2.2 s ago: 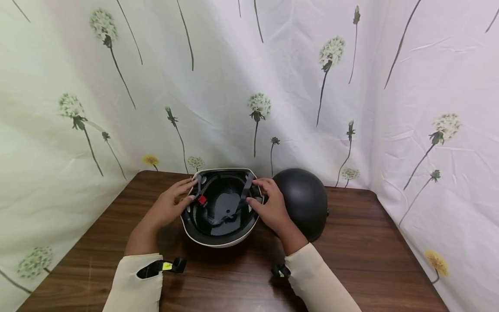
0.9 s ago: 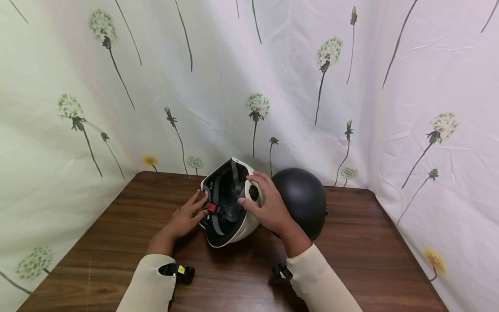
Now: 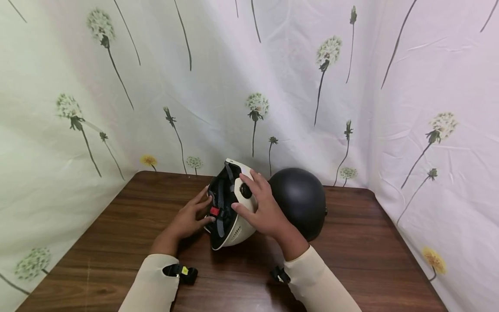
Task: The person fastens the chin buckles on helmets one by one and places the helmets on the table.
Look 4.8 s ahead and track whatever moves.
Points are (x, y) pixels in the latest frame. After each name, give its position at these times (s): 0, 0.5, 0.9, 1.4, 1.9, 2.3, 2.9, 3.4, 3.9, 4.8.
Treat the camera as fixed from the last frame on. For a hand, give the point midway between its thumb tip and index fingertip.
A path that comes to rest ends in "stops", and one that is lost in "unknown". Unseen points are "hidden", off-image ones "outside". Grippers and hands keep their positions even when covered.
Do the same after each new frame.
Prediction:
left hand: (203, 206) (205, 207) (204, 204) (207, 206) (208, 208) (207, 208) (207, 210) (209, 210) (204, 199) (216, 162)

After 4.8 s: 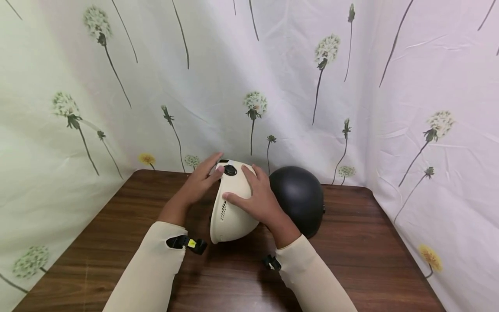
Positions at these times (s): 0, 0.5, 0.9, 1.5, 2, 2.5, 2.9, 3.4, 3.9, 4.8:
cream white helmet: (237, 200) (235, 201) (235, 202) (234, 202) (233, 203) (229, 203) (226, 203) (220, 204) (218, 204) (212, 206)
left hand: (214, 160) (216, 163) (217, 165) (219, 166) (216, 167) (208, 167) (203, 168) (188, 171) (184, 173) (173, 179)
right hand: (224, 179) (223, 180) (222, 180) (224, 179) (225, 185) (224, 192) unknown

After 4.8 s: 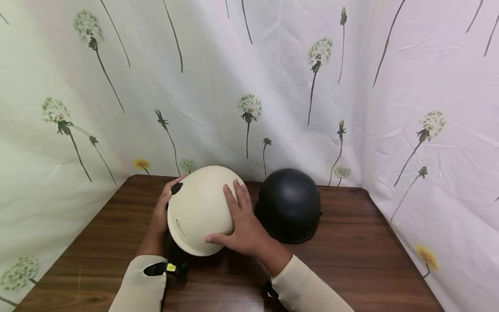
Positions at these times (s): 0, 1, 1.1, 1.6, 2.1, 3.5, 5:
cream white helmet: (207, 210) (211, 207) (211, 207) (212, 208) (212, 208) (211, 208) (219, 210)
left hand: (167, 183) (185, 180) (190, 180) (205, 195) (205, 197) (206, 201) (206, 203)

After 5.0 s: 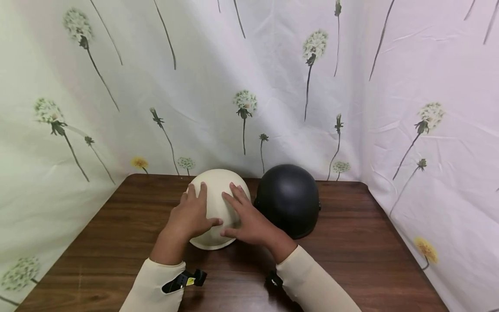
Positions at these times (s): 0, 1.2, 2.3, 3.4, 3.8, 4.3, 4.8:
right hand: (212, 212) (231, 202) (269, 198) (287, 190) unknown

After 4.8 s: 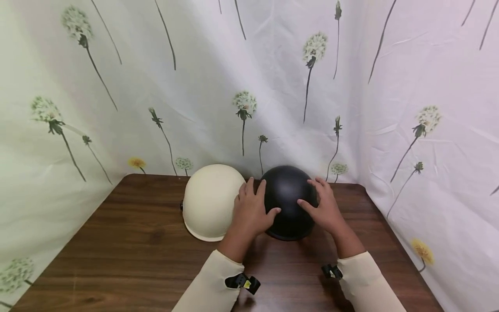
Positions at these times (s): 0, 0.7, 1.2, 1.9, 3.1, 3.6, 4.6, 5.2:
black helmet: (286, 202) (286, 202) (286, 202) (286, 202) (292, 196) (294, 195) stops
left hand: (262, 194) (269, 198) (274, 201) (273, 202) (267, 197) (265, 198) (268, 198) (275, 191)
right hand: (294, 190) (296, 190) (295, 189) (296, 188) (289, 183) (286, 184) (279, 188) (275, 191)

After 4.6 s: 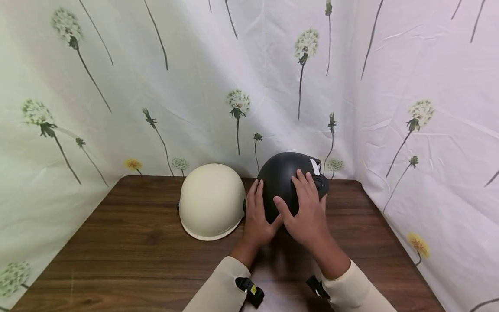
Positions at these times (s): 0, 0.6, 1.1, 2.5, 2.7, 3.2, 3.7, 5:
black helmet: (291, 191) (291, 190) (289, 191) (280, 193) (281, 194) (286, 197) (288, 203) (288, 202)
left hand: (263, 196) (270, 189) (266, 190) (253, 188) (252, 188) (257, 195) (258, 199) (262, 197)
right hand: (273, 186) (269, 189) (277, 184) (271, 191) (273, 194) (279, 212) (283, 218) (299, 188)

